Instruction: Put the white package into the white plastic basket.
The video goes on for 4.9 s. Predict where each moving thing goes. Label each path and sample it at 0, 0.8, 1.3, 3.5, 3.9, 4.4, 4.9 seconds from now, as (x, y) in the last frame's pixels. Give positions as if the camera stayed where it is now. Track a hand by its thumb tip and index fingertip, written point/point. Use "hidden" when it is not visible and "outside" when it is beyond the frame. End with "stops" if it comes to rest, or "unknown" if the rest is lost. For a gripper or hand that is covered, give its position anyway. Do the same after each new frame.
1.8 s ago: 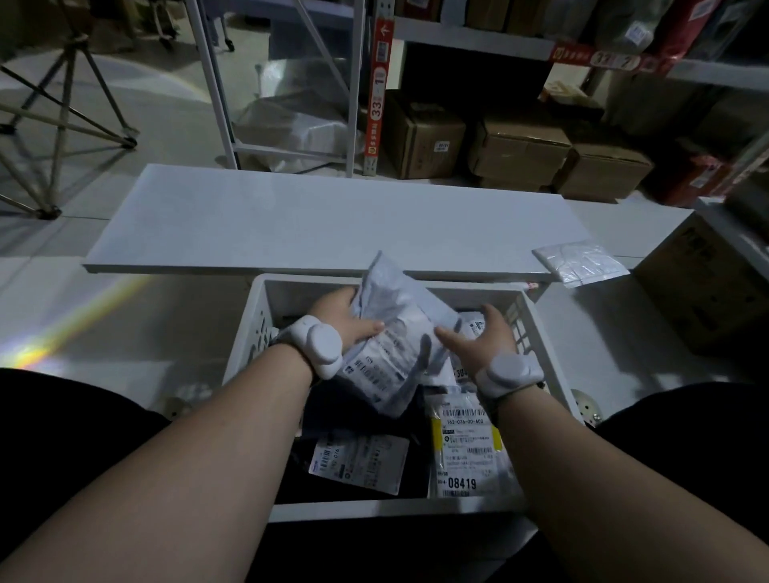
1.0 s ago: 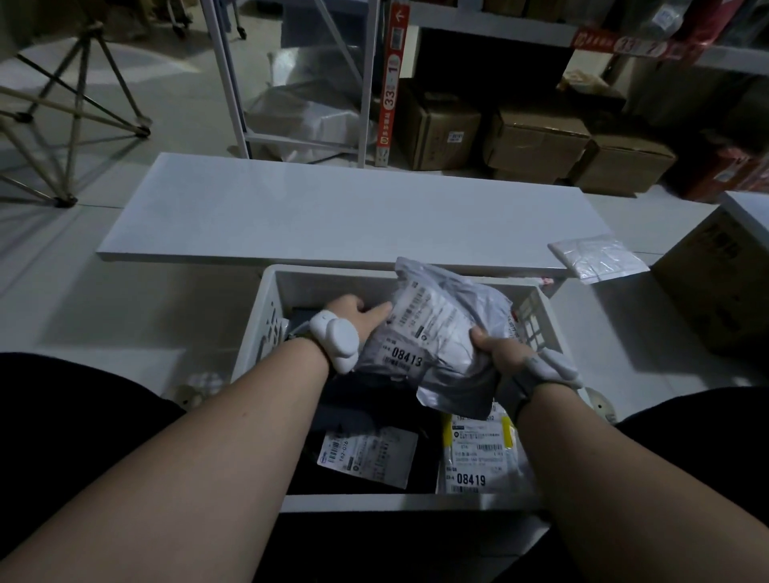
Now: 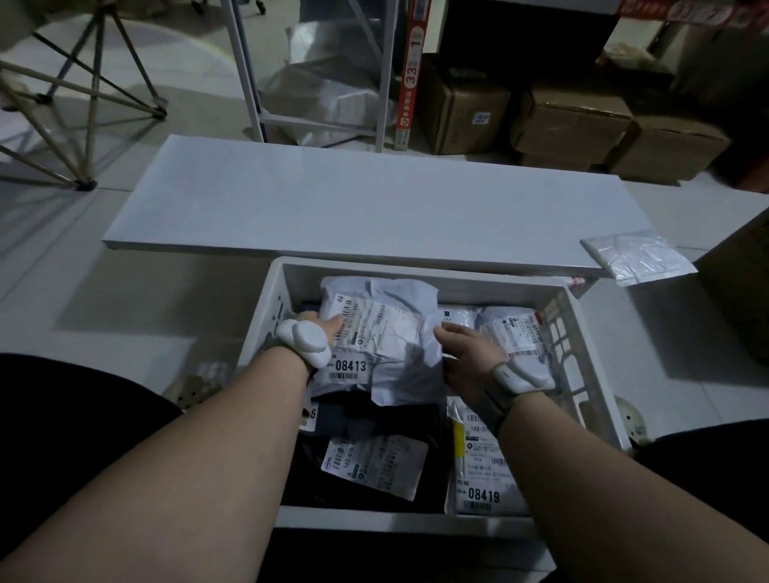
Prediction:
crumpled grey-white mailer bag: (379, 339) (364, 334) (350, 327) stops
small flat white package: (638, 257) (638, 257) (638, 257) (578, 263) (500, 276) (441, 328) (451, 328)
left hand: (341, 311)/(326, 331) (370, 332)/(359, 294) (379, 357)/(372, 324) (495, 277)/(485, 272) (434, 271)/(437, 300) (419, 317)/(420, 320) (415, 335)/(422, 327)
right hand: (430, 331)/(431, 329) (422, 341)/(419, 326) (439, 344)/(437, 334) (589, 284)/(581, 287) (515, 311)/(504, 301) (456, 366)/(457, 358) (472, 350)/(471, 352)

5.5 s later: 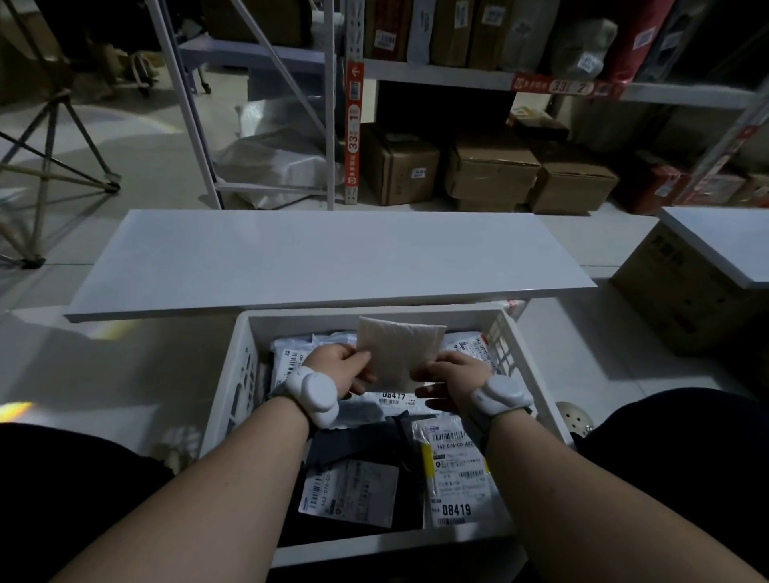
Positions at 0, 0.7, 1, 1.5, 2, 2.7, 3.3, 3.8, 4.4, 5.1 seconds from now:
small flat white package: (399, 353) (406, 358) (384, 364) (387, 355) (400, 348) (416, 337) (432, 322) (449, 368) (413, 372) (409, 369)
left hand: (365, 351)/(372, 366) (392, 359)/(396, 363) (384, 360)/(382, 370) (373, 350)/(376, 361) (372, 400)/(376, 376) (392, 374)/(393, 352) (402, 359)/(400, 343) (381, 380)/(380, 370) (350, 374)/(349, 365) (343, 400)/(354, 366)
right hand: (425, 368)/(418, 365) (414, 352)/(409, 354) (406, 369)/(398, 359) (398, 385)/(405, 384) (416, 375)/(419, 370) (438, 373)/(436, 360) (459, 366)/(455, 342) (467, 386)/(477, 372) (451, 391)/(447, 369) (414, 390)/(410, 371)

